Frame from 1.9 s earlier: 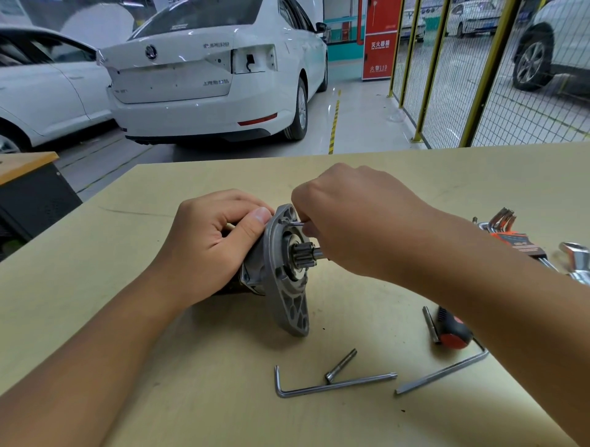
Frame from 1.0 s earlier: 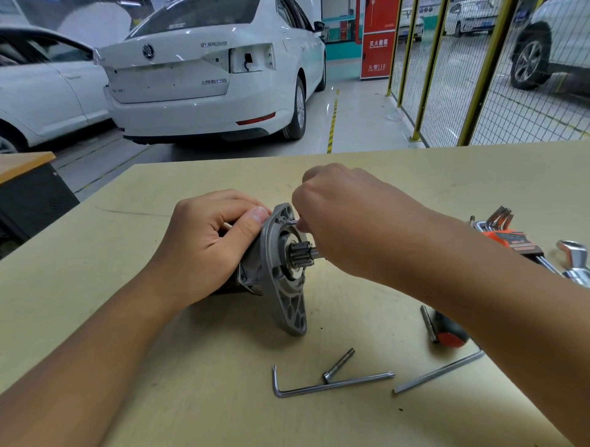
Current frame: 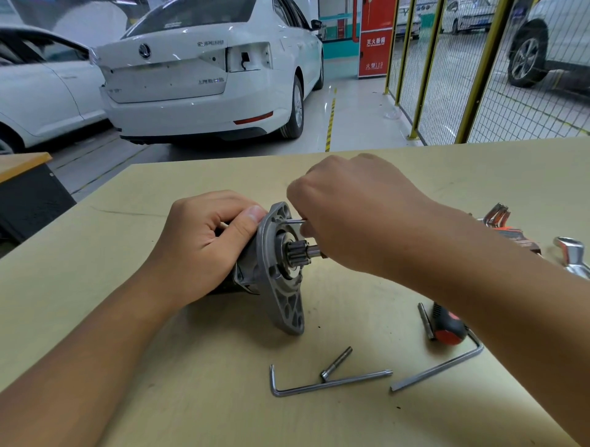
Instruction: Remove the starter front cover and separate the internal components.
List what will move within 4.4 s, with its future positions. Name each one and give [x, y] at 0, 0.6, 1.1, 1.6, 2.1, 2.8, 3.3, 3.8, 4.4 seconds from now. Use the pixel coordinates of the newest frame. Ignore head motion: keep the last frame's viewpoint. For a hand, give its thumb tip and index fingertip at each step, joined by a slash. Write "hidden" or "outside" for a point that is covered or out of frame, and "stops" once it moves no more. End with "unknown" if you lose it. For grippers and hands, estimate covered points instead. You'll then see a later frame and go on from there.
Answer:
medium silver L-shaped key: [295, 221] [292, 223] [293, 220] [294, 218] [306, 209] [300, 200] [294, 198] [290, 196] [287, 200]
left hand: [251, 207]/[267, 223] [251, 208]/[269, 223] [251, 205]/[266, 219] [250, 206]/[265, 216] [225, 175]/[266, 213] [201, 167]/[273, 214] [214, 175]/[273, 216] [206, 171]/[281, 214] [223, 177]/[273, 218]
right hand: [316, 218]/[326, 215] [315, 216]/[324, 226] [318, 214]/[331, 216] [314, 211]/[330, 214] [319, 209]/[334, 215] [293, 218]/[301, 228] [294, 220]/[293, 225] [291, 214]/[290, 224] [284, 208]/[298, 230]

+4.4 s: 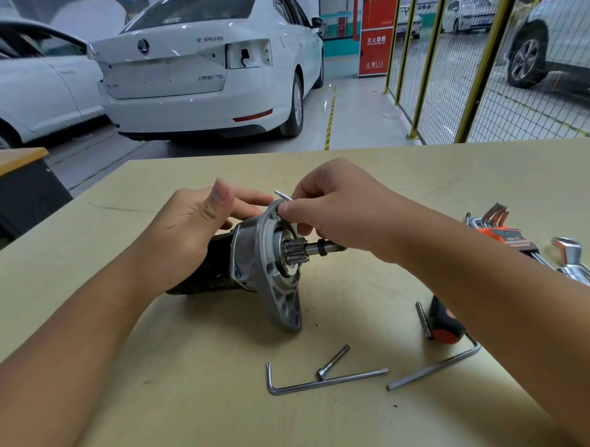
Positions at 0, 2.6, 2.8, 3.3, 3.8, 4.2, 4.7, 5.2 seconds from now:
black starter motor body: [224, 260] [230, 265] [229, 265] [229, 266] [230, 257] [235, 256] [242, 251] [245, 258]
grey metal front cover: [275, 265] [275, 265] [275, 265] [275, 265] [270, 263] [263, 260] [292, 253] [305, 257]
medium silver L-shaped key: [286, 197] hidden hidden hidden [323, 219] [289, 231] [316, 232] [333, 227]
silver socket-head bolt: [334, 361] [334, 361] [334, 361] [321, 350] [309, 339] stops
left hand: [221, 173]/[272, 215] [257, 208]/[269, 224] [258, 207]/[266, 227] [257, 209]/[266, 226] [255, 317]/[274, 228] [262, 300]/[269, 230] [244, 283]/[254, 230] [238, 302]/[259, 230]

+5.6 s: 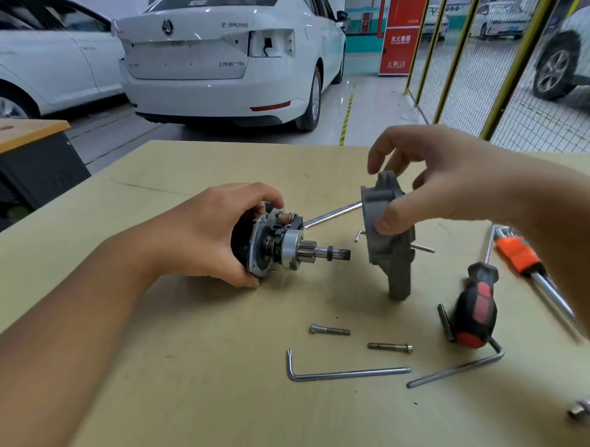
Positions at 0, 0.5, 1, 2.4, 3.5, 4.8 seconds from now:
black starter motor body: [269, 243] [270, 243] [269, 243] [278, 244] [276, 237] [258, 226]
grey metal front cover: [389, 235] [417, 242] [432, 241] [445, 221] [445, 212] [445, 212]
medium silver L-shaped key: [421, 248] hidden hidden hidden hidden [390, 247]
left hand: [256, 287]/[283, 215] [257, 287]/[286, 217] [257, 289]/[289, 222] [259, 269]/[303, 211] [261, 272]/[264, 231] [250, 255]/[267, 225]
right hand: [384, 222]/[362, 171] [386, 214]/[377, 191] [395, 212]/[399, 201] [459, 195]/[491, 205] [320, 255]/[360, 256] [368, 254]/[351, 235]

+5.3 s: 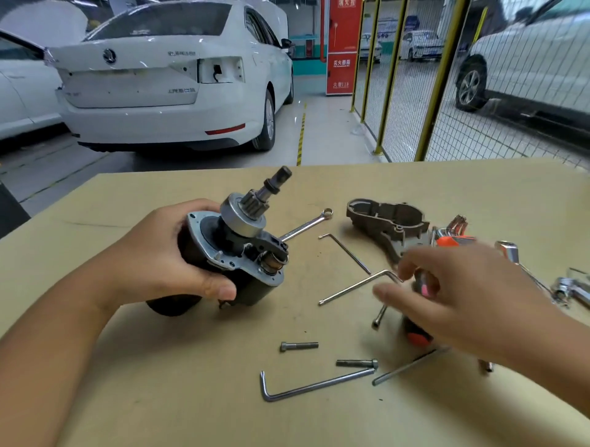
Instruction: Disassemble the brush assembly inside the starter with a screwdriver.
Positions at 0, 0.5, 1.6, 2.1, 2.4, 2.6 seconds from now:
black starter motor body: [226, 253] hidden hidden hidden hidden [228, 285]
red and black screwdriver: [422, 304] hidden hidden hidden hidden [379, 295]

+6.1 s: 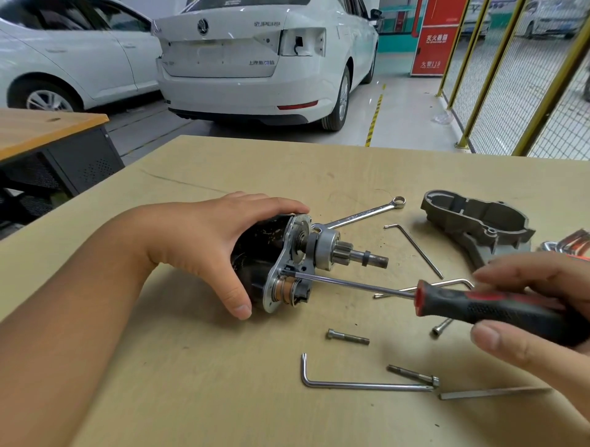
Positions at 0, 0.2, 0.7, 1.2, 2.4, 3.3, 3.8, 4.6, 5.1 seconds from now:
black starter motor body: [281, 260] [281, 260] [282, 260] [291, 251] stops
red and black screwdriver: hidden hidden hidden [474, 294] [480, 291] [482, 288] [484, 290] [482, 291] [483, 281]
left hand: [253, 312]/[310, 202] [254, 313]/[311, 202] [255, 311]/[313, 203] [270, 317]/[317, 200] [285, 297]/[305, 267] [294, 267]/[297, 268] [302, 267]/[307, 274] [304, 266]/[306, 275] [297, 285]/[323, 231]

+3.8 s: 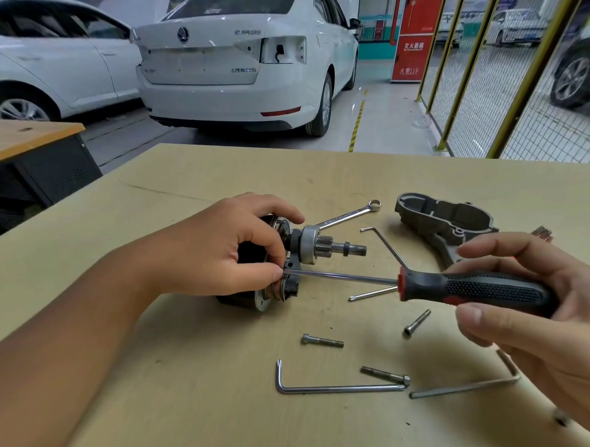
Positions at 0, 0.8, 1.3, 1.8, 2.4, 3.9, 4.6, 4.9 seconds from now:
left hand: [277, 272]/[282, 279] [278, 271]/[281, 280] [270, 291]/[296, 235] [257, 331]/[305, 213] [259, 326]/[305, 215] [254, 325]/[302, 222] stops
right hand: [484, 329]/[454, 257] [482, 314]/[456, 242] [479, 306]/[462, 248] [468, 308]/[458, 240] [506, 268]/[458, 251] [540, 271]/[452, 258] [483, 359]/[447, 271] [503, 281]/[449, 273]

